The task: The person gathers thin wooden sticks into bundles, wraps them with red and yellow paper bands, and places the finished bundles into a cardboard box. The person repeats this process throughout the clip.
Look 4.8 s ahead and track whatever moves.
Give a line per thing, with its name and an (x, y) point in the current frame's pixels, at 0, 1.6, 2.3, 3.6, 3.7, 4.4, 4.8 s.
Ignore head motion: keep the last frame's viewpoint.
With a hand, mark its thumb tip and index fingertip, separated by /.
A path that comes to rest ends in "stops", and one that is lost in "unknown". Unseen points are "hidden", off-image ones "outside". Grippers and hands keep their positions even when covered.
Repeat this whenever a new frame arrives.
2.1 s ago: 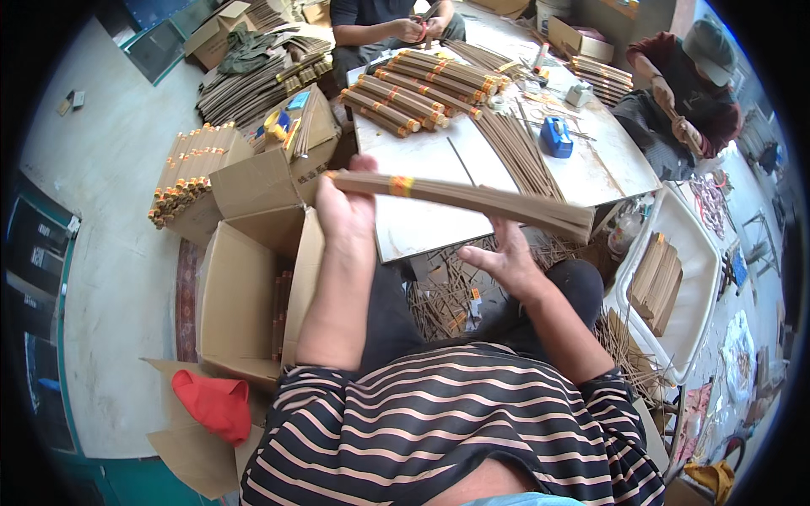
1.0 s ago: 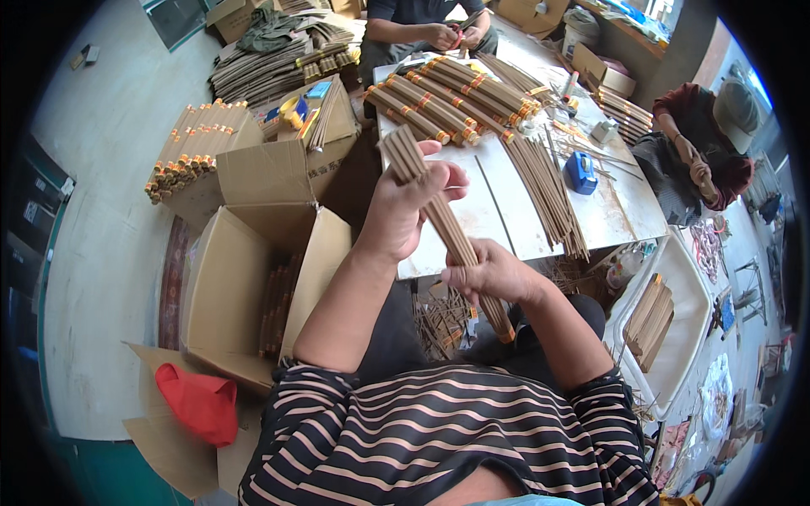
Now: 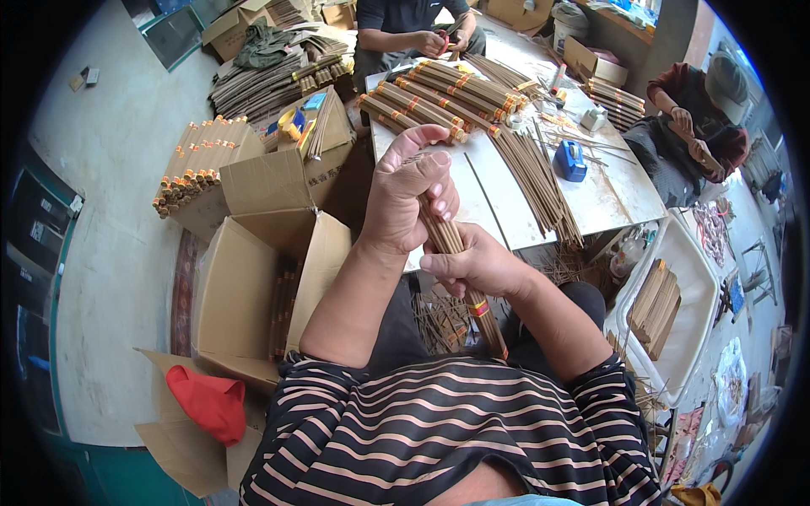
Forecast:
bundle of thin wooden sticks: (459, 259) (457, 257) (437, 177) (450, 265) (457, 274) (413, 365) (425, 361)
left hand: (443, 154)/(442, 133) (422, 145)/(424, 116) (463, 135)/(444, 149) (468, 288)/(456, 223) (477, 295)/(467, 237) (480, 336)/(483, 325) (472, 308)/(481, 323)
right hand: (426, 262)/(433, 259) (424, 248)/(427, 240) (418, 195)/(424, 185) (438, 283)/(463, 247) (442, 278)/(461, 259) (469, 305)/(462, 292) (475, 293)/(468, 299)

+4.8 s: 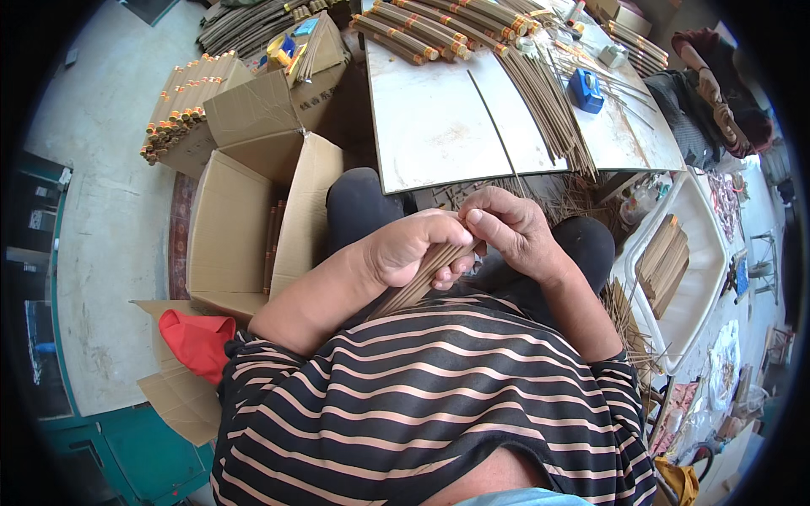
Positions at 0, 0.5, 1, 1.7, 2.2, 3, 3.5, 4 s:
bundle of thin wooden sticks: (411, 291) (418, 282) (431, 254) (420, 184) (426, 166) (428, 189) (437, 208) (432, 242)
red and yellow paper band: hidden hidden hidden hidden hidden (588, 68) (582, 129) (590, 142)
red and yellow paper band: hidden hidden hidden hidden hidden (604, 74) (602, 136) hidden
left hand: (468, 231)/(478, 250) (455, 212)/(478, 243) (458, 201)/(479, 232) (433, 150)/(450, 179) (429, 142)/(445, 167) (438, 153)/(455, 179) (450, 164)/(466, 192) (456, 184)/(470, 214)
right hand: (472, 213)/(464, 220) (470, 218)/(466, 218) (469, 209)/(465, 204) (554, 48)/(553, 48) (564, 59)/(566, 55) (591, 49)/(593, 48) (589, 113)/(591, 111) (585, 110)/(587, 116)

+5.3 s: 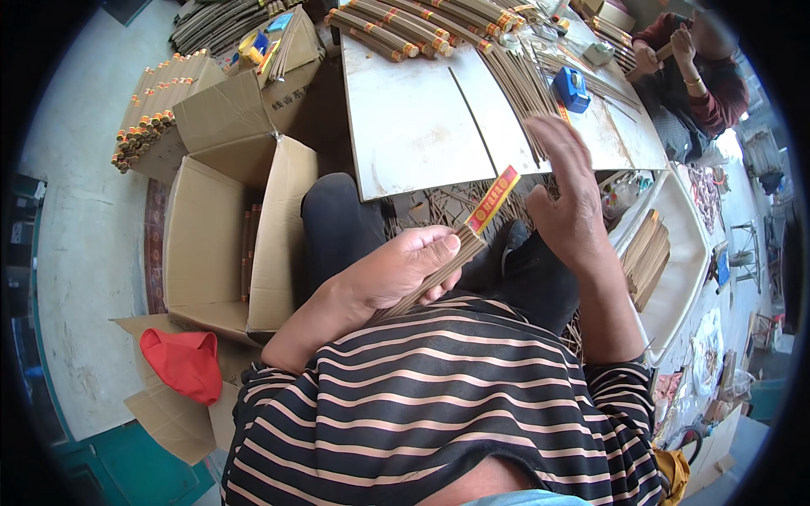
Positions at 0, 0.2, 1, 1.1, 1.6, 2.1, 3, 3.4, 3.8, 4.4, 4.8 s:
bundle of thin wooden sticks: (415, 293) (425, 295) (419, 262) (419, 261) (423, 265) (423, 264) (420, 270) (430, 255) (441, 248) (445, 263) (444, 264)
red and yellow paper band: (492, 200) (498, 230) (448, 221) (446, 220) (452, 224) (455, 223) (451, 224) (446, 215) (455, 215) (466, 227) (466, 230)
left hand: (458, 237)/(468, 258) (475, 248)/(478, 271) (441, 221)/(454, 220) (441, 222)/(455, 221) (432, 218)/(450, 213) (441, 217)/(457, 217) (436, 210)/(459, 237) (435, 212)/(451, 218) (446, 221)/(445, 209) (455, 228)/(430, 187) (451, 226)/(430, 196)
right hand: (543, 192)/(533, 136) (518, 236)/(478, 220) (457, 227)/(463, 238) (454, 229)/(460, 242) (452, 223)/(460, 244) (453, 225)/(460, 245) (453, 235)/(469, 240) (450, 224)/(481, 214) (457, 231)/(458, 238) (467, 238)/(453, 236) (464, 244)/(454, 211)

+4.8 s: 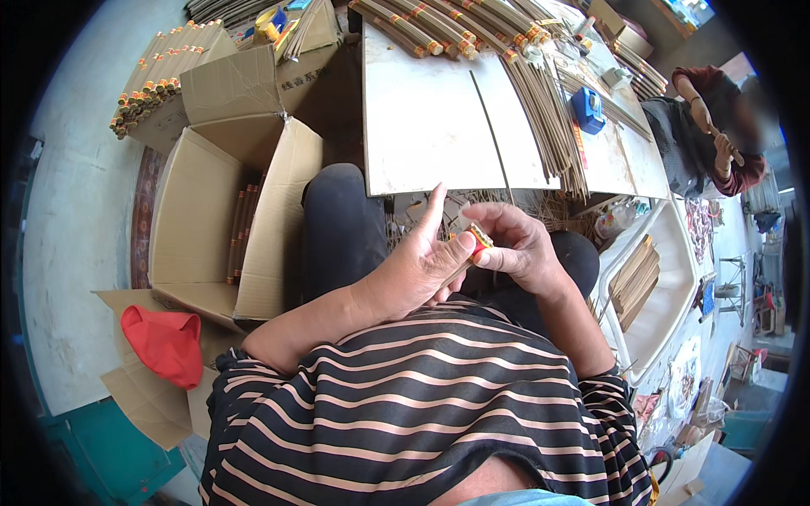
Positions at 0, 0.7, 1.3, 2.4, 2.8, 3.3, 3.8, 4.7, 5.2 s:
bundle of thin wooden sticks: (453, 272) (456, 263) (456, 248) (460, 289) (454, 291) (444, 293) (447, 302) (438, 271) (412, 290)
red and yellow paper band: (478, 240) (475, 230) (465, 222) (486, 261) (487, 262) (487, 267) (494, 280) (467, 230) (468, 229)
left hand: (468, 236)/(442, 201) (469, 231)/(432, 197) (466, 230)/(421, 183) (484, 252)/(465, 219) (483, 254)/(467, 217) (463, 235)/(475, 228) (490, 246)/(506, 246) (461, 227)/(464, 232) (454, 216)/(466, 231)
right hand: (476, 255)/(467, 219) (473, 242)/(484, 230) (469, 243)/(469, 243) (491, 250)/(481, 256) (489, 256)/(480, 252) (493, 267)/(485, 261) (501, 276)/(490, 277) (476, 237)/(474, 250) (478, 237)/(480, 237)

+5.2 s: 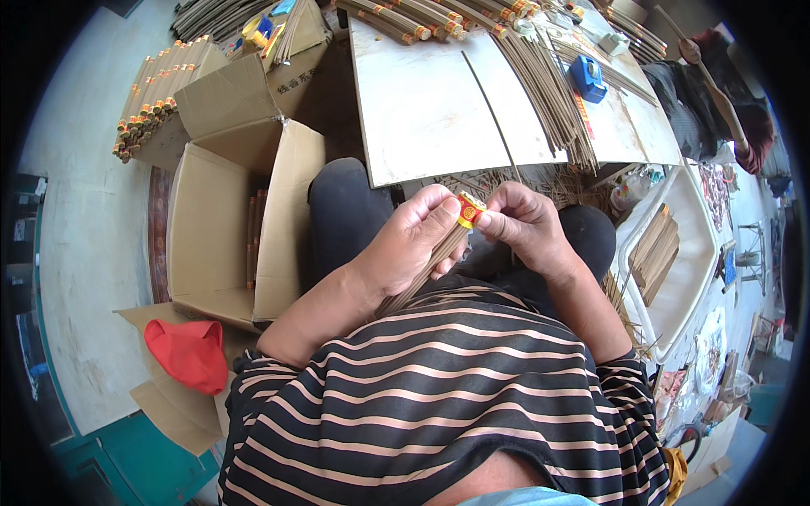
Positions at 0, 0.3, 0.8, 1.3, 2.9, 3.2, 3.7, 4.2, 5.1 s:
bundle of thin wooden sticks: (418, 278) (411, 282) (422, 273) (438, 280) (460, 168) (463, 171) (459, 171) (454, 169) (401, 239)
red and yellow paper band: (468, 211) (475, 207) (496, 204) (533, 220) (401, 40) (405, 42) (413, 46) (423, 48) (453, 134)
left hand: (451, 199)/(467, 214) (452, 195)/(474, 209) (458, 221)/(481, 242) (474, 224)/(492, 264) (426, 37)/(413, 48) (423, 33)/(416, 54) (447, 40)/(423, 48) (462, 54)/(430, 65) (471, 82)/(489, 103)
right hand: (480, 218)/(483, 218) (486, 216)/(467, 184) (509, 214)/(492, 184) (541, 236)/(526, 200) (411, 158)/(430, 155) (416, 155)/(421, 153) (413, 162)/(419, 155) (409, 161)/(412, 139) (465, 135)/(464, 110)

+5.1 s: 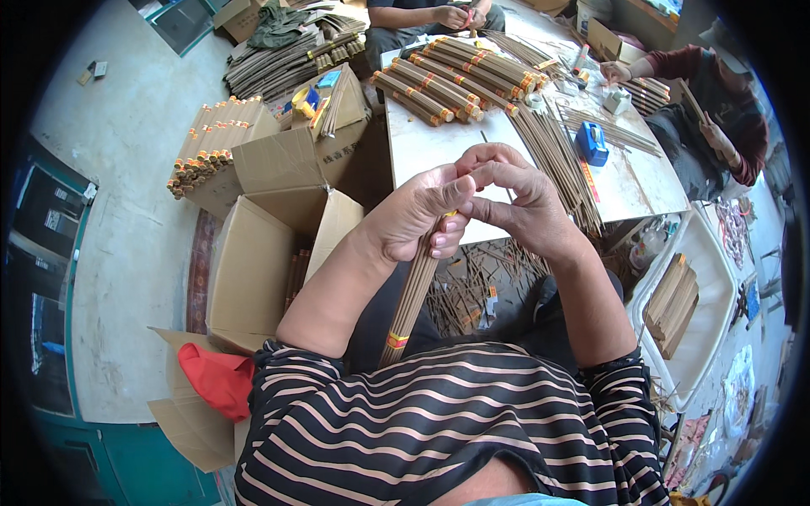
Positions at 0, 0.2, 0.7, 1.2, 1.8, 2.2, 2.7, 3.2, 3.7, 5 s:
bundle of thin wooden sticks: (415, 288) (417, 284) (422, 267) (413, 264) (444, 220) (455, 213) (460, 248) (444, 262) (423, 314) (376, 323)
red and yellow paper band: (452, 210) (456, 205) (455, 184) (493, 134) (509, 186) (509, 186) (509, 186) (509, 186) hidden (492, 169)
left hand: (461, 172)/(484, 183) (451, 162)/(480, 187) (422, 139)/(482, 172) (453, 162)/(483, 166) (434, 82)/(427, 106) (478, 167)/(471, 133) (473, 178)/(462, 186) (461, 175)/(442, 188) (453, 297)/(437, 271) (424, 276)/(416, 277)
right hand: (463, 210)/(462, 191) (468, 204)/(470, 192) (460, 171)/(462, 165) (503, 125)/(505, 123) (406, 214)/(415, 200) (429, 220)/(435, 214) (433, 264)/(436, 253) (421, 264)/(439, 274) (405, 311)/(412, 302) (507, 186)/(505, 186)

